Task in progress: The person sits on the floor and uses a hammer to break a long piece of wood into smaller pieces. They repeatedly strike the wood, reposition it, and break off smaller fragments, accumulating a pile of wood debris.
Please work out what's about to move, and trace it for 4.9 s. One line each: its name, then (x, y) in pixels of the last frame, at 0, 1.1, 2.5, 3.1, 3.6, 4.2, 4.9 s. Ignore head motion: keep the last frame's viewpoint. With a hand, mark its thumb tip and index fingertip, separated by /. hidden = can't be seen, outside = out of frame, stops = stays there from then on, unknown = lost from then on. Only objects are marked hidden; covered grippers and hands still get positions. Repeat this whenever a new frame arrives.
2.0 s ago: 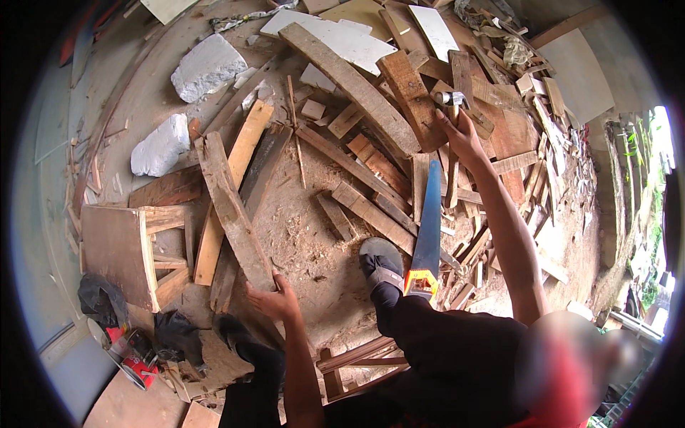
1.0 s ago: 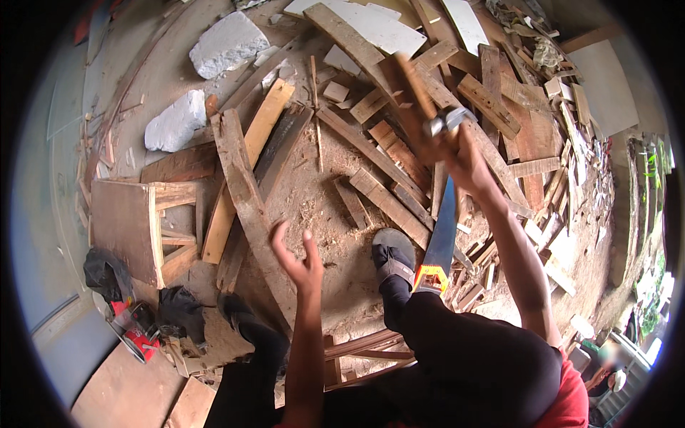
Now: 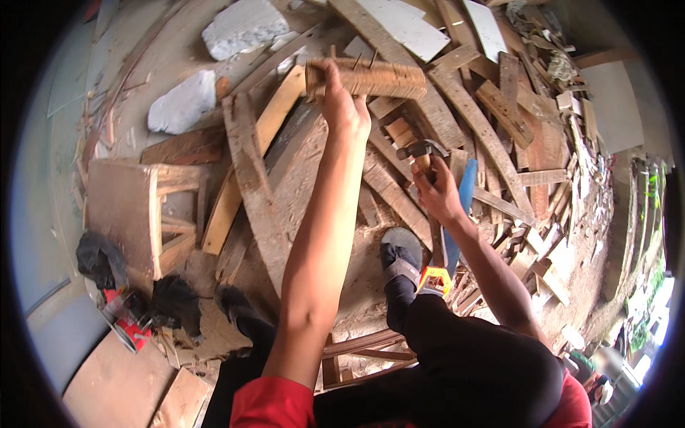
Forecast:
claw hammer with wooden handle: (428, 184) (434, 209) (391, 216) (434, 190) (403, 195) (396, 191) (345, 216)
thick orange-brown wood block with nails: (366, 80) (437, 82) stops
short grey-brown wood block: (368, 207) (372, 207) (271, 168) (299, 162) (298, 158) (290, 148) (265, 161)
left hand: (325, 62)/(320, 62) (383, 216)/(363, 165) (278, 183)/(243, 170) (302, 196)/(267, 176) (297, 165)/(277, 152) (308, 158)/(275, 143) (255, 156)/(236, 151)
right hand: (412, 171)/(415, 163) (422, 191)/(425, 186) (375, 212)/(376, 194) (417, 194)/(434, 182) (389, 199)/(402, 178) (382, 194)/(393, 174) (320, 178)/(303, 191)

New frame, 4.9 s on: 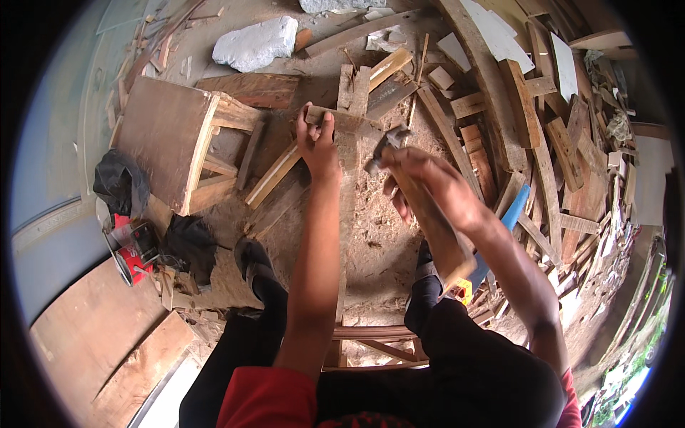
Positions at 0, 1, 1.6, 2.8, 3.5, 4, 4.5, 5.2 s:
claw hammer with wooden handle: (422, 201) (368, 75) (358, 84) (369, 189) (421, 199) (428, 188) (423, 190) (419, 116)
long weathered plank with notched end: (347, 198) (347, 198) (347, 198) (326, 205) (322, 197) (334, 200) (334, 200) (331, 191)
short grey-brown wood block: (340, 122) (329, 120) (327, 119) (343, 127) (343, 127) (333, 153) (350, 115) (341, 113)
left hand: (330, 114)/(308, 103) (343, 119)/(315, 111) (341, 112)/(312, 106) (360, 190)/(338, 173) (342, 172)/(314, 153) (336, 158)/(330, 158) (362, 119)/(364, 126) (360, 132)/(326, 124)
right hand: (411, 156)/(383, 164) (350, 100)/(359, 109) (327, 58)/(357, 80) (370, 152)/(404, 171) (409, 199)/(412, 204) (417, 194)/(422, 198) (410, 194)/(415, 195) (397, 123)/(405, 129)

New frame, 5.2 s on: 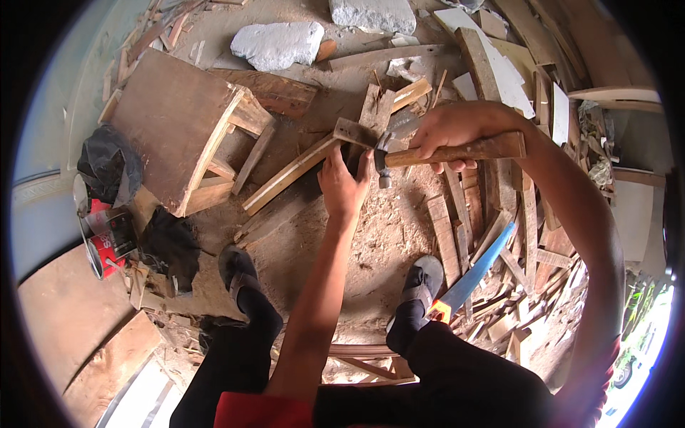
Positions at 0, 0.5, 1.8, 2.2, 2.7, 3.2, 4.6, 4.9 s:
claw hammer with wooden handle: (439, 153) (413, 119) (404, 124) (399, 126) (402, 135) (415, 137) (411, 148) (418, 151)
long weathered plank with notched end: (348, 214) (343, 214) (328, 224) (338, 224) (339, 225) (346, 230) (348, 230) (353, 229)
left hand: (369, 155)/(334, 141) (364, 161)/(338, 139) (370, 159)/(339, 143) (363, 214)/(333, 193) (365, 214)/(335, 193) (371, 214)/(342, 192) (378, 227)/(346, 230) (380, 227)/(348, 230)
right hand: (419, 157)/(421, 162) (400, 126)/(414, 134) (457, 34)/(468, 73) (445, 50)/(458, 86) (451, 63)/(461, 99) (457, 65)/(463, 94) (415, 152)/(423, 162) (419, 155)/(423, 166)

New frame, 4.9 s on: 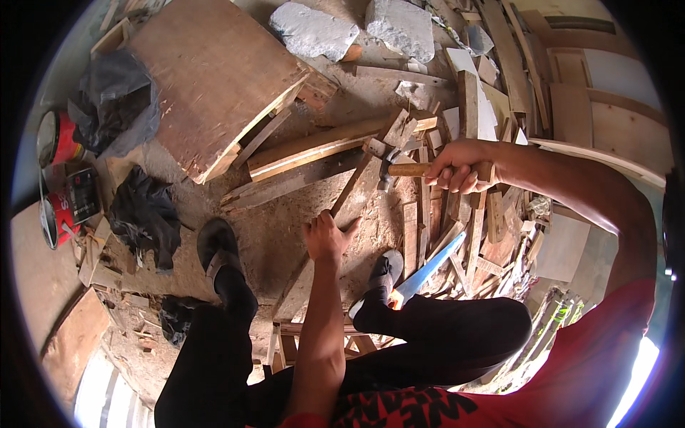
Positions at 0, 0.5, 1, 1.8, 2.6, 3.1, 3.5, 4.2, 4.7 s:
claw hammer with wooden handle: (428, 171) (392, 215) (416, 218) (412, 204) (404, 187) (409, 207) (408, 219) (427, 193) (440, 172)
long weathered plank with notched end: (337, 219) (333, 220) (341, 201) (343, 209) stops
short grey-brown wood block: (381, 151) (381, 151) (381, 151) (381, 151) (381, 151) (376, 179) (370, 160) (372, 145) (377, 143)
left hand: (358, 221)/(328, 220) (353, 222)/(324, 221) (335, 206)/(316, 196) (384, 144)/(385, 138) (385, 152)/(392, 149) (367, 169)/(370, 143) (355, 166)/(351, 141) (353, 147)/(354, 120) (358, 148)/(353, 117)
right hand: (428, 174)/(429, 183) (385, 227)/(395, 240) (414, 242)/(418, 250) (410, 229)/(411, 225) (405, 212)/(409, 208) (407, 230)/(406, 235) (413, 245)/(408, 249) (431, 192)/(434, 206) (443, 168)/(444, 180)

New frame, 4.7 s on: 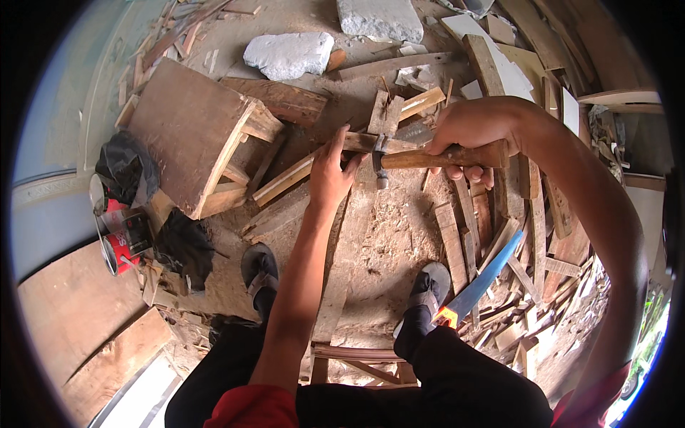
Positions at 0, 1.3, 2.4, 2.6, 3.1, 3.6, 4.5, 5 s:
claw hammer with wooden handle: (432, 158) (434, 200) (436, 215) (429, 213) (429, 177) (428, 157) (403, 172) (421, 214)
short grey-brown wood block: (380, 144) (377, 145) (370, 180) (373, 157) (377, 151) (369, 164) stops
left hand: (363, 156)/(345, 124) (367, 206)/(331, 181) (361, 186)/(348, 154) (367, 167)/(350, 138) (363, 160)/(351, 131) (356, 173)/(355, 149) (379, 210)/(347, 190) (383, 207)/(349, 184)
right hand: (434, 152)/(443, 168) (455, 231)/(450, 241) (459, 248)/(455, 225) (460, 242)/(445, 216) (438, 168)/(425, 171) (430, 147)/(434, 158) (401, 180)/(415, 189) (427, 253)/(437, 239)

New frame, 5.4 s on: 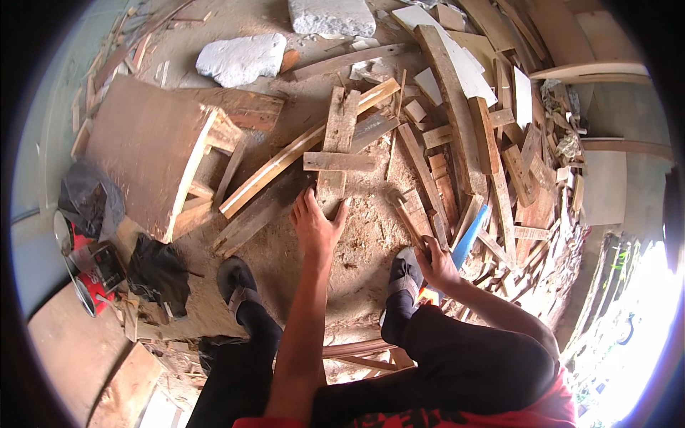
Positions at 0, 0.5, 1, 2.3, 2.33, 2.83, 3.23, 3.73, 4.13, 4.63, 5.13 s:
claw hammer with wooden handle: (411, 230) (402, 235) (402, 235) (402, 235) (402, 235) (402, 235) (402, 235) (402, 235) (402, 235) (402, 235) (394, 229)
long weathered plank with notched end: (325, 214) (324, 213) (322, 215) (323, 228) stops
long rusty nail: hidden hidden (393, 166) (376, 155) (363, 161) (263, 157) (244, 199) (49, 191) (129, 140) hidden hidden
grey-black plastic bag of nails: (91, 199) (91, 199) (91, 199) (91, 199) (91, 199) (91, 199) (91, 199) (83, 177) (135, 153) (127, 149) (127, 149)
left hand: (345, 204)/(311, 188) (337, 205)/(304, 190) (334, 204)/(301, 191) (334, 206)/(306, 191) (333, 206)/(304, 191) (158, 132)/(183, 126) (81, 202)/(63, 195) (36, 157)/(41, 149) (90, 163)/(94, 174) (154, 209)/(139, 201) (325, 186)/(310, 145)
right hand: (417, 254)/(423, 237) (369, 166)/(361, 158) (394, 174)/(394, 166) (385, 174)/(383, 173) (375, 180)/(373, 177) (293, 173)/(293, 164) (269, 193)/(270, 184) (69, 208)/(70, 201) (155, 134)/(154, 124) (314, 203)/(303, 178) (387, 236)/(394, 217)

